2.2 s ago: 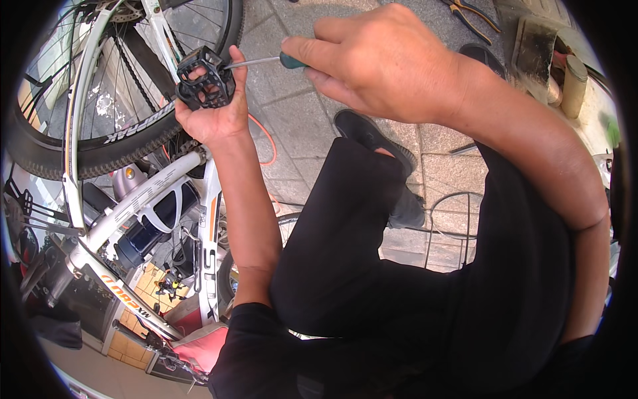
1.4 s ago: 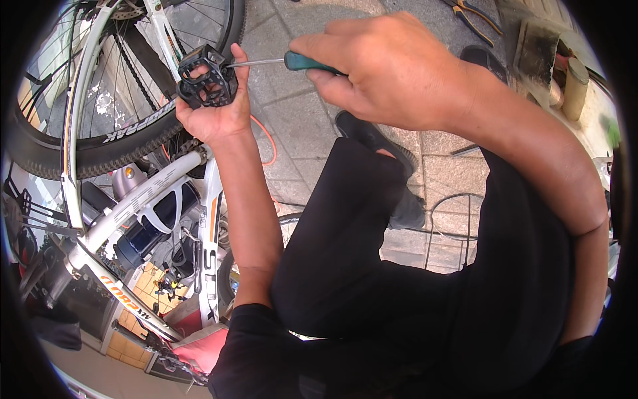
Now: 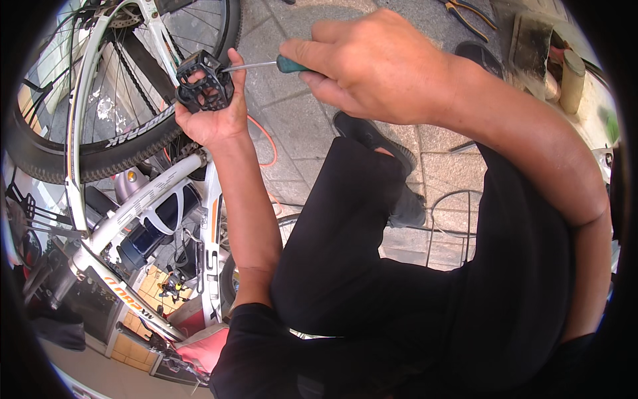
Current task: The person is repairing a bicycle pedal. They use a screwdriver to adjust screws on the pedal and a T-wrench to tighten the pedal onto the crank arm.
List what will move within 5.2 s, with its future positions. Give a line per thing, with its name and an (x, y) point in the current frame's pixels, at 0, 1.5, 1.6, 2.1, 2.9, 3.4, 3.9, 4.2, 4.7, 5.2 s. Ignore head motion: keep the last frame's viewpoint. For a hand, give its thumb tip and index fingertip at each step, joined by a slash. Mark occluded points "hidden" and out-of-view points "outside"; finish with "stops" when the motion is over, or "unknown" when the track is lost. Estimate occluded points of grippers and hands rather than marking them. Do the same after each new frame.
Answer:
right hand: (327, 80)/(308, 50) (327, 82)/(300, 57) (324, 83)/(298, 58) (324, 78)/(303, 52) (329, 84)/(301, 48) (324, 82)/(310, 62) (321, 82)/(312, 61) (323, 86)/(313, 63) (320, 81)/(316, 67) (323, 84)/(298, 58)

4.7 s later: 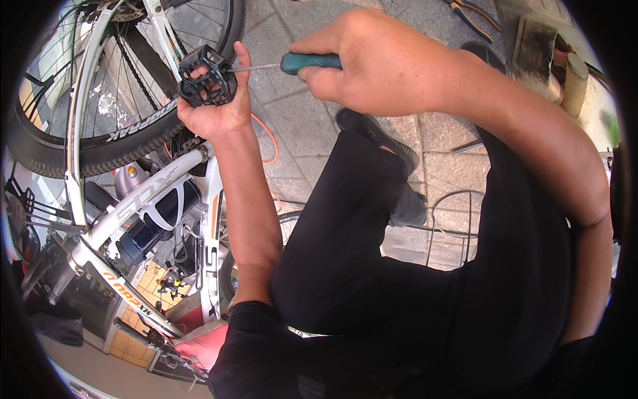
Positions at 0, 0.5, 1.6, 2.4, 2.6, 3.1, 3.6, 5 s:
right hand: (325, 77)/(321, 63) (328, 80)/(303, 54) (325, 77)/(326, 68) (347, 82)/(309, 55) (337, 83)/(306, 58) (326, 80)/(316, 60) (347, 83)/(308, 55) (329, 79)/(324, 58)

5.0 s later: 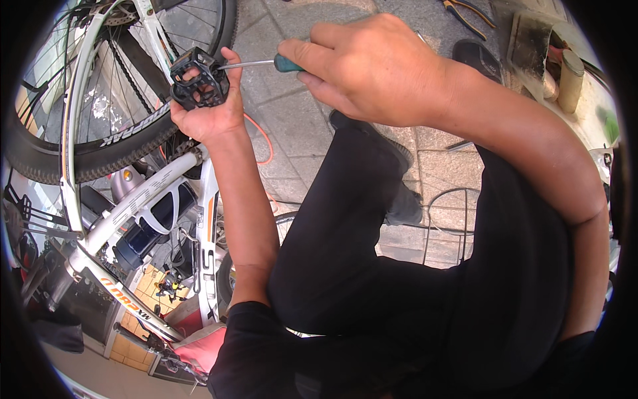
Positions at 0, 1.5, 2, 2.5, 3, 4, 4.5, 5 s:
right hand: (322, 79)/(317, 58) (326, 79)/(322, 60) (337, 78)/(298, 43) (323, 74)/(289, 50) (328, 87)/(331, 70) (333, 79)/(313, 57) (313, 75)/(324, 69) (335, 78)/(306, 52)

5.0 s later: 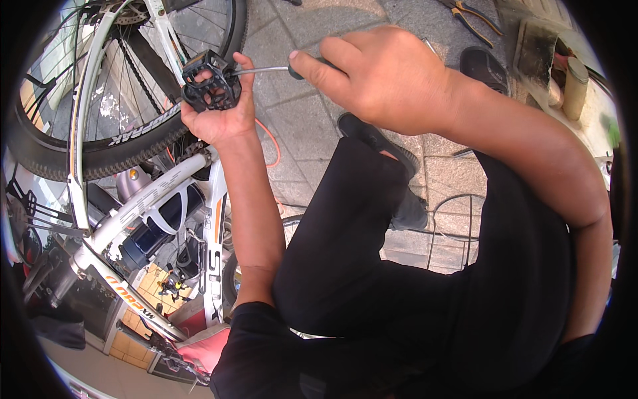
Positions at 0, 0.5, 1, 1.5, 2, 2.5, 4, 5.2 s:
right hand: (346, 85)/(317, 59) (328, 89)/(332, 80) (344, 88)/(320, 62) (352, 83)/(313, 58) (328, 91)/(321, 73) (339, 86)/(315, 60) (325, 92)/(305, 67) (334, 85)/(352, 82)

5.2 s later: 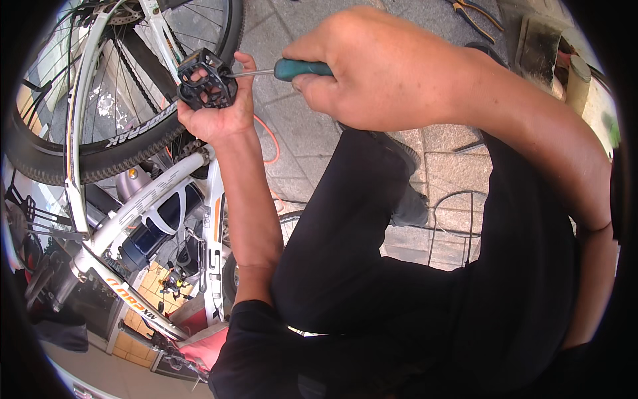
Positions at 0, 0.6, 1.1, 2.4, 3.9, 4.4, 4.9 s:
green-handled screwdriver: (283, 70) (307, 39) (294, 30) (310, 9) (316, 38) stops
left hand: (182, 96)/(191, 75) (190, 106)/(209, 79) (199, 85)/(211, 85) (175, 114)/(215, 80) (161, 141)/(189, 105) (185, 119)/(227, 92) (193, 121)/(231, 104)
right hand: (332, 84)/(351, 80) (333, 55)/(321, 31) (336, 39)/(318, 36) (349, 28)/(337, 5) (347, 54)/(330, 25) stops

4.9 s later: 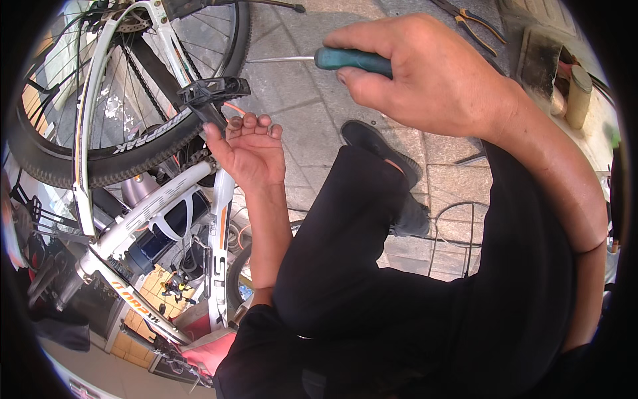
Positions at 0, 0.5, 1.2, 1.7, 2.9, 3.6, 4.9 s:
green-handled screwdriver: (325, 59) (324, 58) (327, 57) (328, 56) (327, 60) (326, 63) (261, 53)
black bicycle pedal: (213, 91) (217, 92) (216, 90) (214, 91) (212, 92) (217, 90) (229, 83)
left hand: (201, 132)/(238, 116) (182, 150)/(206, 114) (200, 129)/(227, 95) (200, 142)/(233, 123) (187, 115)/(232, 80) (207, 119)/(238, 104) (207, 110)/(236, 89)
right hand: (354, 76)/(337, 45) (355, 75)/(337, 45) (357, 75)/(337, 43) (356, 74)/(339, 45) (363, 79)/(364, 64) (361, 80)/(354, 58) (262, 91)/(281, 72)

